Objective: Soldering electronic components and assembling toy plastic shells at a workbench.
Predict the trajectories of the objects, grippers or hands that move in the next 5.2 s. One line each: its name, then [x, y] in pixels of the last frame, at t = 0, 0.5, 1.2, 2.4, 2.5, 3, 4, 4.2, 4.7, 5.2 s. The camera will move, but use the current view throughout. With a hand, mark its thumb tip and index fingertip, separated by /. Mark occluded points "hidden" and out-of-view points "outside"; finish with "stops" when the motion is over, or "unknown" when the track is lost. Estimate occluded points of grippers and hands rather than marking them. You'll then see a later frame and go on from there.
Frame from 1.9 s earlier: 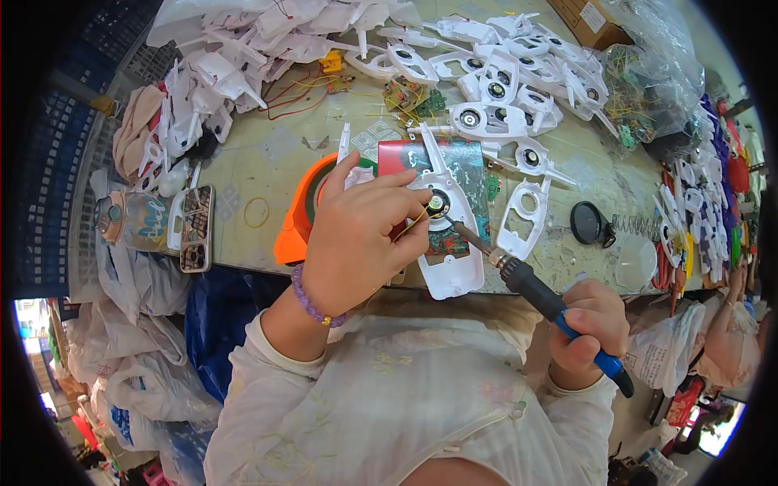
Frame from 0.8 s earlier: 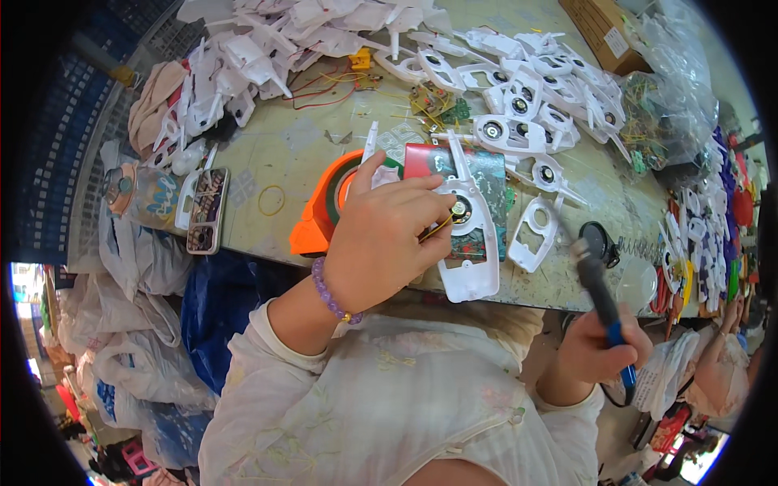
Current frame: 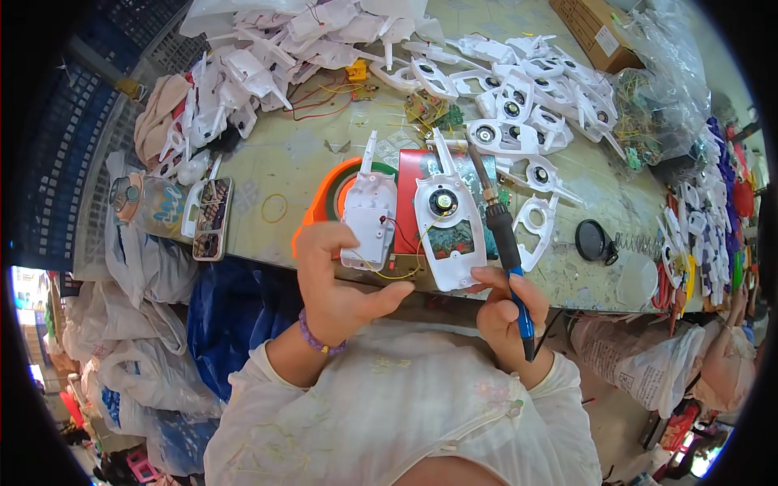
blue and black soldering iron: [506, 243] [503, 244] [500, 258] [545, 286] [545, 286] [547, 282] [585, 275] [699, 280] [671, 248] [653, 248]
green circuit board with yellow wires: [398, 280] [385, 284] [408, 274] hidden hidden hidden hidden hidden hidden [407, 265]
left hand: [408, 280]/[361, 250] [380, 288]/[375, 278] [424, 217]/[423, 200] [435, 231]/[431, 228] [435, 232]/[431, 228] [433, 232]/[431, 229] [436, 226]/[433, 223] [423, 224]/[422, 222] [434, 231]/[426, 225] [372, 306]/[384, 298]
right hand: [496, 318]/[510, 275] [496, 316]/[509, 276] [488, 333]/[509, 280] [582, 340]/[565, 304] [582, 339]/[565, 304] [574, 323]/[564, 295] [625, 320]/[611, 287] [715, 324]/[704, 303] [696, 236]/[684, 246] [482, 298]/[493, 248]

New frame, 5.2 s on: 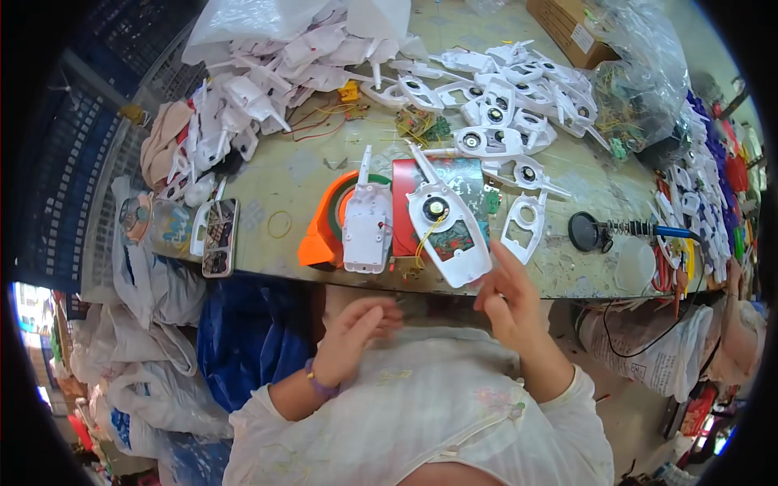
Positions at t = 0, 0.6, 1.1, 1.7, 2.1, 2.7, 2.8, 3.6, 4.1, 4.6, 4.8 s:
white front shell with speaker: [445, 227] [428, 219] [378, 216] [360, 240] [218, 350] hidden hidden hidden hidden hidden hidden
white back shell with wires: [367, 224] [367, 224] [374, 227] [381, 230] [230, 349] hidden hidden hidden hidden hidden hidden
green circuit board with yellow wires: [410, 270] [381, 250] [374, 231] [361, 260] [219, 363] hidden hidden hidden hidden hidden hidden
white back shell with wires: hidden hidden hidden hidden hidden hidden hidden [362, 199] [348, 188] [342, 226] [375, 230]
left hand: [379, 311]/[390, 304] [360, 263]/[355, 250] [352, 201]/[344, 193] [357, 184]/[365, 182] [213, 317]/[219, 311] [266, 268]/[273, 264] [253, 169]/[256, 161] [334, 233]/[341, 222] [323, 209]/[320, 206] [338, 187]/[349, 165] [378, 197]/[395, 180]
right hand: [483, 293]/[490, 246] [458, 252]/[461, 229] [361, 286]/[346, 274] [370, 309]/[354, 301] [434, 349]/[429, 345] [444, 332]/[437, 325] [443, 337]/[435, 332] [515, 183]/[508, 176] [480, 150]/[472, 132] [437, 120]/[446, 127] [457, 107]/[462, 116]

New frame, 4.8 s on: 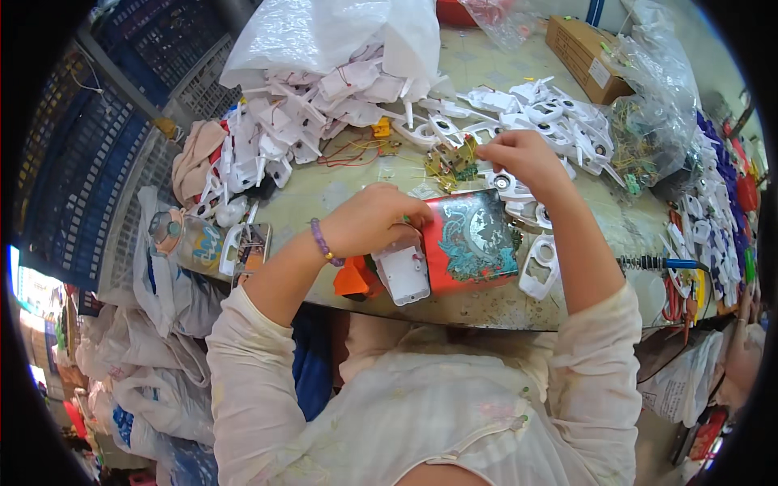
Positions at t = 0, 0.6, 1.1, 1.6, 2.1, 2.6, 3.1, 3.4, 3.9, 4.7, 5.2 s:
blue and black soldering iron: [655, 262] [655, 262] [655, 262] [655, 262] [655, 262] [655, 262] [655, 262] [655, 262] [655, 262] [658, 265] [627, 293]
white back shell with wires: [402, 265] [415, 287] [409, 265] [397, 240] [393, 237] [395, 235] [404, 238] stops
green circuit board with yellow wires: [463, 163] [469, 219] [477, 233] [466, 249] [465, 250] [466, 253] [466, 253] [461, 243] [467, 241] [467, 246] [465, 250]
left hand: [407, 235]/[423, 219] [461, 234]/[465, 185] [431, 275]/[440, 252] [437, 271]/[440, 262] [439, 275]/[442, 265] [439, 267]/[439, 260] [445, 271]/[443, 264] stops
right hand: [480, 151]/[484, 159] [502, 239]/[511, 216] [495, 233]/[493, 213] [458, 280]/[465, 269] [462, 278]/[457, 263] [461, 299]/[462, 291] [480, 265]/[487, 247] [475, 259]/[478, 241] [509, 264]/[516, 256] [691, 244]/[681, 254] unknown

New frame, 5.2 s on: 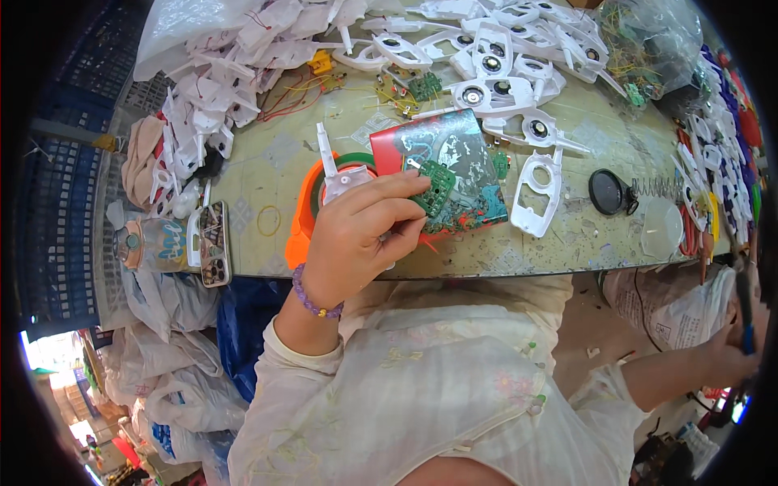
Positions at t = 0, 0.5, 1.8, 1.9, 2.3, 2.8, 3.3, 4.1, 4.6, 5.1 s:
blue and black soldering iron: [644, 224] [569, 295] [530, 297] [527, 299] [573, 268] [565, 174] [446, 110] [452, 109] [446, 109] [516, 129]
left hand: [417, 219]/[414, 211] [416, 218]/[415, 212] [421, 224]/[418, 217] [420, 222]/[418, 216] [418, 220]/[415, 214] [408, 225]/[413, 211] [408, 249]/[414, 238] [402, 221]/[399, 215] [408, 210]/[410, 202] [400, 227]/[409, 207]

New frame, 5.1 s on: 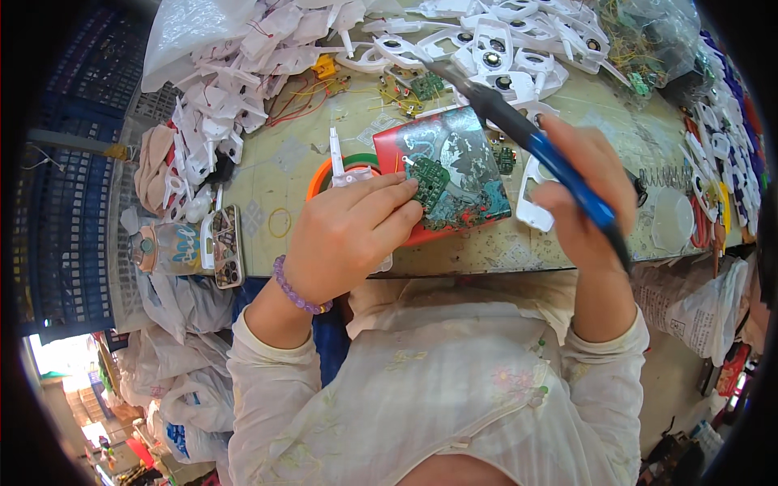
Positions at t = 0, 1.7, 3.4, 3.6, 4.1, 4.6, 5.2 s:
blue and black soldering iron: [511, 122] [511, 298] [710, 151] [713, 133] [684, 159] [681, 165] [692, 166]
white back shell with wires: [354, 180] [354, 180] [354, 180] [354, 180] [369, 218] [365, 227] [365, 227]
green circuit board with yellow wires: [428, 182] [432, 183] [448, 190] [437, 191] [439, 192] [444, 193] [359, 185]
black soldering iron stand with coil: [635, 190] [635, 190] [623, 194] [621, 194] [618, 190] [616, 148] [616, 145]
left hand: [403, 225]/[411, 206] [403, 226]/[415, 208] [407, 224]/[416, 209] [406, 226]/[415, 213] [378, 221]/[386, 199] [426, 208]/[413, 175] [358, 224]/[338, 163]
right hand: [525, 183]/[546, 123] [528, 343]/[535, 325] [736, 133]/[731, 146] unknown

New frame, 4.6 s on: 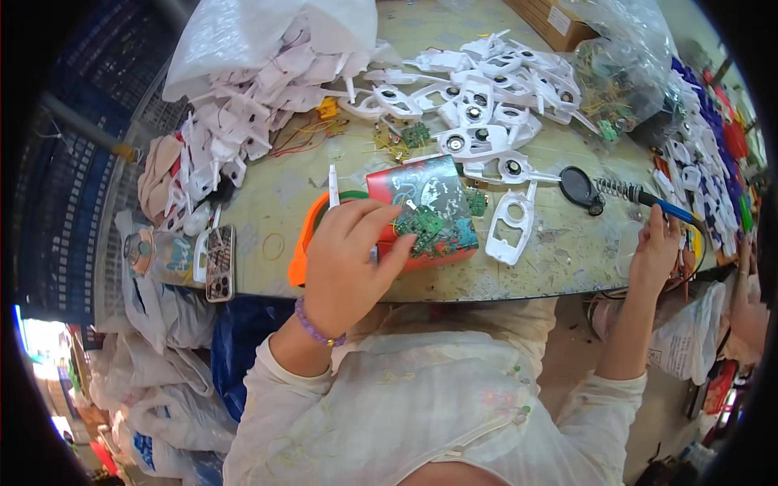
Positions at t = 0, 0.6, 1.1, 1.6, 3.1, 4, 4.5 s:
blue and black soldering iron: [644, 198] [634, 192] [634, 192] [634, 192] [634, 192] [720, 243] [523, 230]
green circuit board with yellow wires: [419, 227] [349, 217] [341, 240] [323, 227] hidden hidden hidden
white front shell with speaker: [470, 142] [470, 142] [470, 142] [470, 142] [438, 225] [443, 230] [444, 230]
left hand: [403, 239]/[394, 211] [345, 249]/[333, 196] [341, 267]/[326, 214] [333, 246]/[305, 202] [400, 224]/[395, 217] [418, 224]/[416, 219] [419, 223]/[416, 218]
right hand: [659, 205]/[661, 207] [453, 237]/[449, 204] [398, 222]/[392, 203] [391, 242]/[381, 229] [504, 208]/[510, 184] [742, 264]/[743, 257] [602, 262]/[584, 235]

